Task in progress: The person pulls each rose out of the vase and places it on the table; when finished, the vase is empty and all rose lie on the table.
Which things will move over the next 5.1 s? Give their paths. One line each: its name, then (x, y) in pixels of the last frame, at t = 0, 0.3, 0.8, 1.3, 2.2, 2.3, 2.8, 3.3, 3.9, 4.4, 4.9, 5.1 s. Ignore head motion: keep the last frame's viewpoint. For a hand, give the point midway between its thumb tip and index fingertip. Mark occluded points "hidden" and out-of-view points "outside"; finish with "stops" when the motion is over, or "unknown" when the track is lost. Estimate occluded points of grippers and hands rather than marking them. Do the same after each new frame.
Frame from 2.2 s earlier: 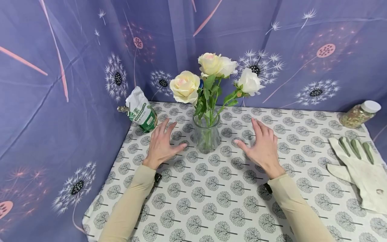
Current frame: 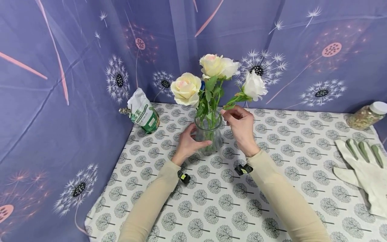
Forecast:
white rose: (233, 101) (234, 101) (243, 95) (255, 89) (291, 81) (298, 80) (328, 84) (341, 100) (336, 119) (321, 130) (316, 134) (316, 134)
right hand: (224, 111) (226, 109) (233, 102) (243, 95) (275, 83) (280, 82) (310, 88) (326, 106) (327, 126) (318, 137) (316, 140) (316, 141)

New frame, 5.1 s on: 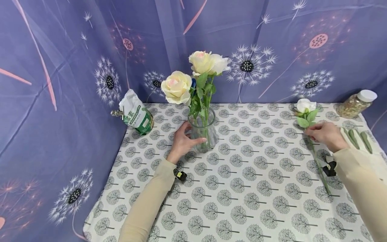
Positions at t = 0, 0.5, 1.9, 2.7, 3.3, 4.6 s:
right hand: (308, 132) (307, 134) (265, 117) (223, 106) (212, 101) (212, 98)

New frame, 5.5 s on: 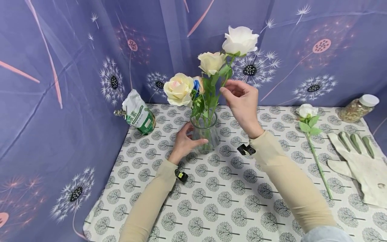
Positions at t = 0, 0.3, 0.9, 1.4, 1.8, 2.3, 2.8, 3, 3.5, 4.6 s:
white rose: (227, 77) (234, 69) (248, 58) (267, 48) (285, 46) (300, 66) (310, 88) (310, 97) (304, 112) (295, 127)
right hand: (224, 87) (230, 80) (244, 67) (260, 58) (276, 56) (293, 75) (306, 95) (307, 102) (304, 119) (296, 133)

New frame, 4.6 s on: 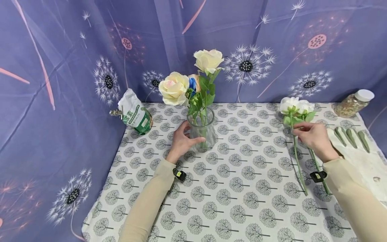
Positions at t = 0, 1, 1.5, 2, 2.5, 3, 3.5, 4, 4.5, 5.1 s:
white rose: (292, 124) (286, 127) stops
right hand: (293, 129) (291, 133) (290, 134) (288, 134) (289, 135) (288, 133) (289, 128) (277, 120) (258, 113) (233, 106)

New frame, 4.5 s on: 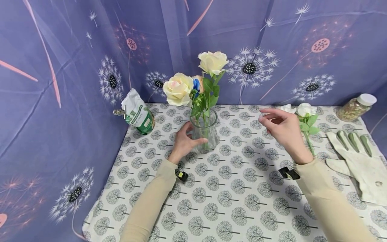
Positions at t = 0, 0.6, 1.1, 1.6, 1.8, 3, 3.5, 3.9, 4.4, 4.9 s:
cream yellow rose: (210, 89) (210, 89) (210, 89) (210, 89) (210, 90) (212, 87) (217, 78) (225, 70) (242, 59) (263, 50)
right hand: (261, 115) (236, 107) (222, 99) (212, 101) (211, 102) (213, 93) (217, 85) (223, 78) (240, 64) (262, 51)

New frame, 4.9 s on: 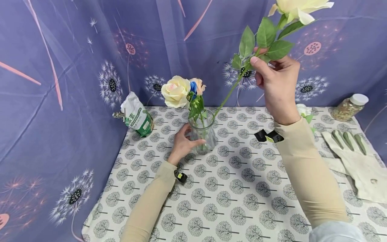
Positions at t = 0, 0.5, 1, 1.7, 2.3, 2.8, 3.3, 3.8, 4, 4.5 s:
cream yellow rose: (257, 54) (269, 56) (278, 67) (277, 87) (275, 105) (275, 116) (273, 122) (272, 126) stops
right hand: (255, 55) (267, 57) (274, 69) (274, 89) (275, 109) (274, 119) (273, 127) (273, 130) stops

